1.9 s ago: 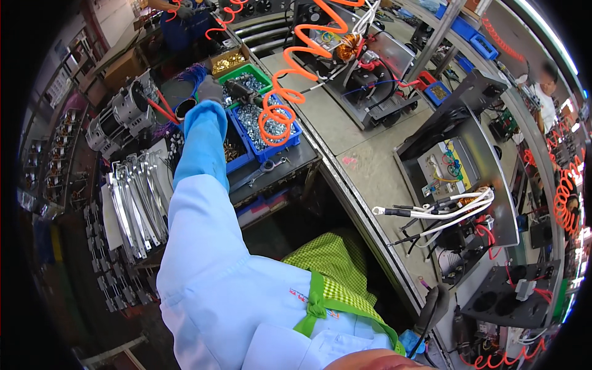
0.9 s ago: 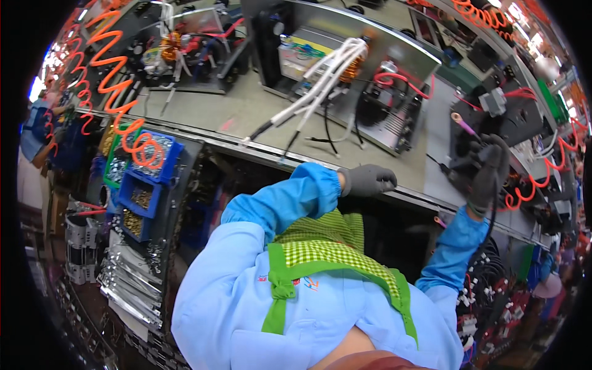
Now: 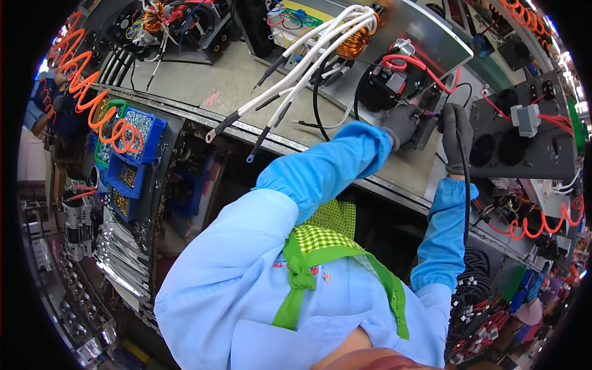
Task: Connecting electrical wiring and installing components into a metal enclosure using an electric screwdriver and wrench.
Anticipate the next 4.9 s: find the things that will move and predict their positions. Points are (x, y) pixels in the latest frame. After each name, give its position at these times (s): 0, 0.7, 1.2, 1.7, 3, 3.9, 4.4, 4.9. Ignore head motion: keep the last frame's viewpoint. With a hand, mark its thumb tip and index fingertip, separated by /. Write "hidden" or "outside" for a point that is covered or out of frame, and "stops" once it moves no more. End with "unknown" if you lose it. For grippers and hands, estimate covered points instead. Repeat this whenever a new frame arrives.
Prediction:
thick black cable with purple lugs: (466, 180) (464, 167) (464, 161) (455, 153) (454, 145) (457, 153) stops
left hand: (415, 117)/(418, 112) (420, 111)/(420, 105) (425, 110)/(422, 102) (412, 135)/(418, 130) (420, 103)/(420, 95) (421, 108)/(423, 102) (418, 104)/(417, 100) (423, 108)/(425, 102)
right hand: (450, 108)/(446, 108) (438, 96)/(436, 97) (432, 88)/(436, 88) (421, 99)/(429, 95) (425, 92)/(432, 90) stops

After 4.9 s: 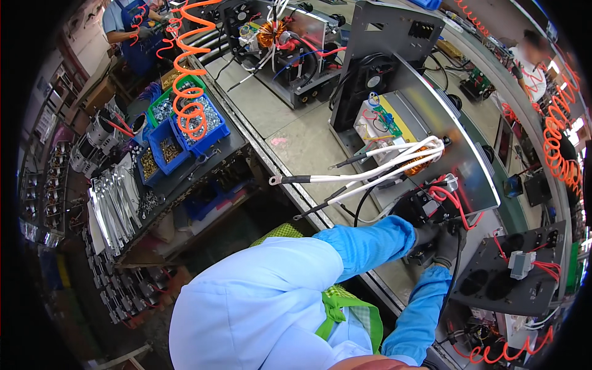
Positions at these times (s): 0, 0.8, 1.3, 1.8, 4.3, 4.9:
thick black cable with purple lugs: (452, 279) (453, 282) (471, 265) (473, 249) (464, 269) (462, 266)
large silver ratchet wrench: (185, 174) (185, 174) (185, 174) (184, 177) (417, 249) (427, 252)
left hand: (440, 233)/(445, 228) (443, 237)/(453, 229) (426, 255)/(432, 249) (184, 181)/(184, 174) (420, 265)/(422, 258) (429, 269)/(430, 261)
right hand: (447, 223)/(452, 223) (448, 226)/(452, 225) (453, 219)/(458, 223) (456, 217)/(459, 214) (451, 221)/(459, 217) (454, 223)/(464, 221)

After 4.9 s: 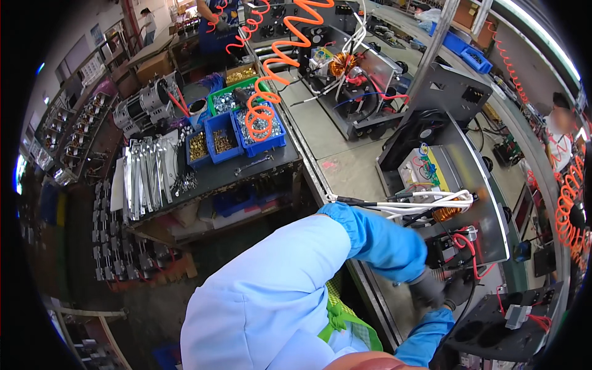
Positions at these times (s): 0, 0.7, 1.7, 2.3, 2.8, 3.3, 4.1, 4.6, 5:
thick black cable with purple lugs: (464, 310) (464, 306) (436, 335) (422, 328) (424, 328) (429, 329) (437, 326) (436, 328) (435, 336)
large silver ratchet wrench: (437, 290) (422, 299) (444, 290) (426, 297) (448, 288) (444, 293) (448, 293) (454, 293) (442, 295)
left hand: (436, 306)/(438, 299) (413, 310)/(431, 291) (428, 305)/(429, 306) (396, 303)/(425, 281) (431, 290)/(436, 284) (416, 297)/(426, 293) (427, 302)/(435, 285) (436, 304)/(443, 291) (443, 294)/(442, 293)
right hand: (464, 269)/(473, 269) (465, 267)/(473, 267) (460, 273)/(459, 273) (463, 263)/(469, 266) (464, 263)/(471, 266) (465, 265)/(487, 267) (466, 266)/(473, 268) (465, 266)/(471, 267) (461, 276)/(478, 281)

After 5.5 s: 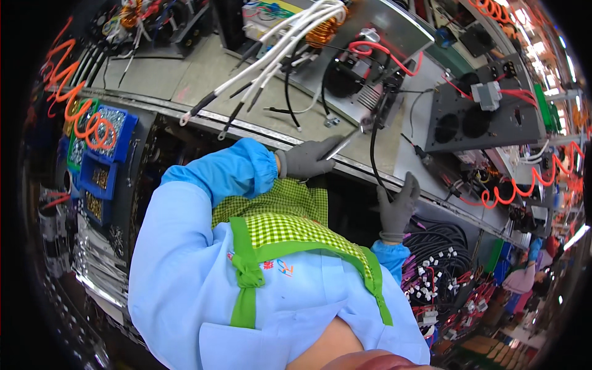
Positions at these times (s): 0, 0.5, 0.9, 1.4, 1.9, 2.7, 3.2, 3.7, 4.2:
thick black cable with purple lugs: (374, 168) (466, 113) (457, 111) (329, 68) (303, 67) (335, 92) stops
large silver ratchet wrench: (340, 146) (354, 149) (344, 147) (356, 147) stops
pair of white sleeved cables: (254, 67) (254, 67) (254, 67) (254, 67) (254, 67) (399, 18) (404, 39) (404, 38) (380, 36)
left hand: (333, 161)/(340, 137) (334, 150)/(344, 143) (313, 157)/(322, 141) (372, 114)/(372, 96) (342, 91)/(347, 85) (345, 140)/(355, 125) (376, 36)/(383, 18) (397, 55)/(404, 38) (334, 129)/(334, 126)
right hand: (381, 190)/(403, 177) (450, 136)/(441, 134) (447, 110)/(436, 106) (350, 106)/(352, 101) (298, 111)/(286, 103) (431, 91)/(404, 73) (432, 95)/(434, 93) (433, 92)/(421, 89) (394, 92)/(396, 96)

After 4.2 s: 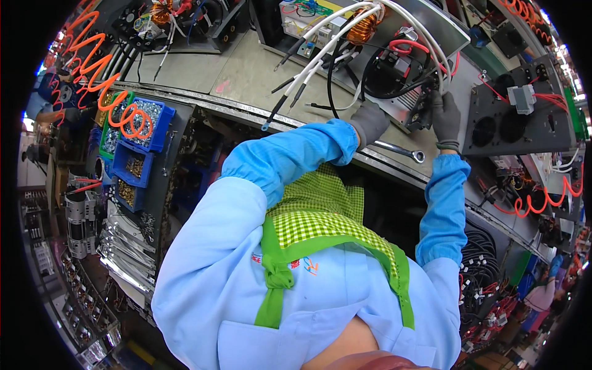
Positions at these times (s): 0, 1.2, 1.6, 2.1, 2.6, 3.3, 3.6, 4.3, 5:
pair of white sleeved cables: (421, 33) (428, 40) (426, 40) (425, 40) (418, 41) (394, 39) (402, 43) (407, 42) (410, 43)
left hand: (376, 126)/(375, 123) (415, 102)/(412, 98) (413, 101)/(411, 96) (421, 100)/(419, 97) (423, 102)/(427, 99) (404, 97)/(409, 92) (410, 99)/(406, 95) (411, 102)/(412, 97) (413, 102)/(411, 108)
right hand: (436, 92)/(438, 96) (431, 93)/(433, 91) (432, 93)/(434, 90) (431, 91)/(433, 91) (421, 94)/(436, 88) (414, 85)/(440, 79) (418, 88)/(435, 86) stops

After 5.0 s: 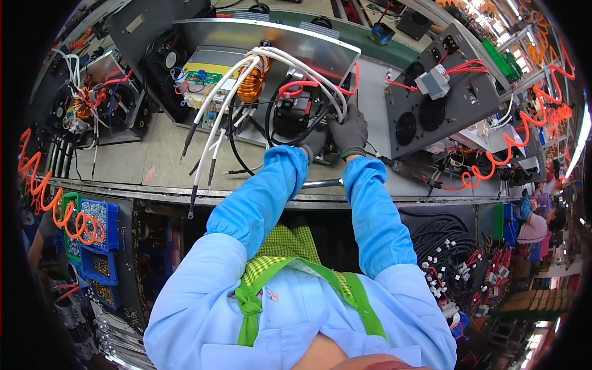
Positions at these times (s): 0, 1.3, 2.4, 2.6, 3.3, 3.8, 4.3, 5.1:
large silver ratchet wrench: (321, 183) (319, 182) (318, 161) (326, 168) (327, 166) (336, 149) (328, 167) (329, 167)
pair of white sleeved cables: (310, 72) (311, 61) (324, 61) (324, 62) (314, 60) (310, 74) stops
left hand: (328, 129)/(329, 135) (300, 188)/(299, 184) (336, 160)/(330, 165) (338, 198)/(323, 157) (337, 188)/(330, 164) (326, 158)/(326, 144) (322, 194)/(318, 154) (318, 200)/(323, 160)

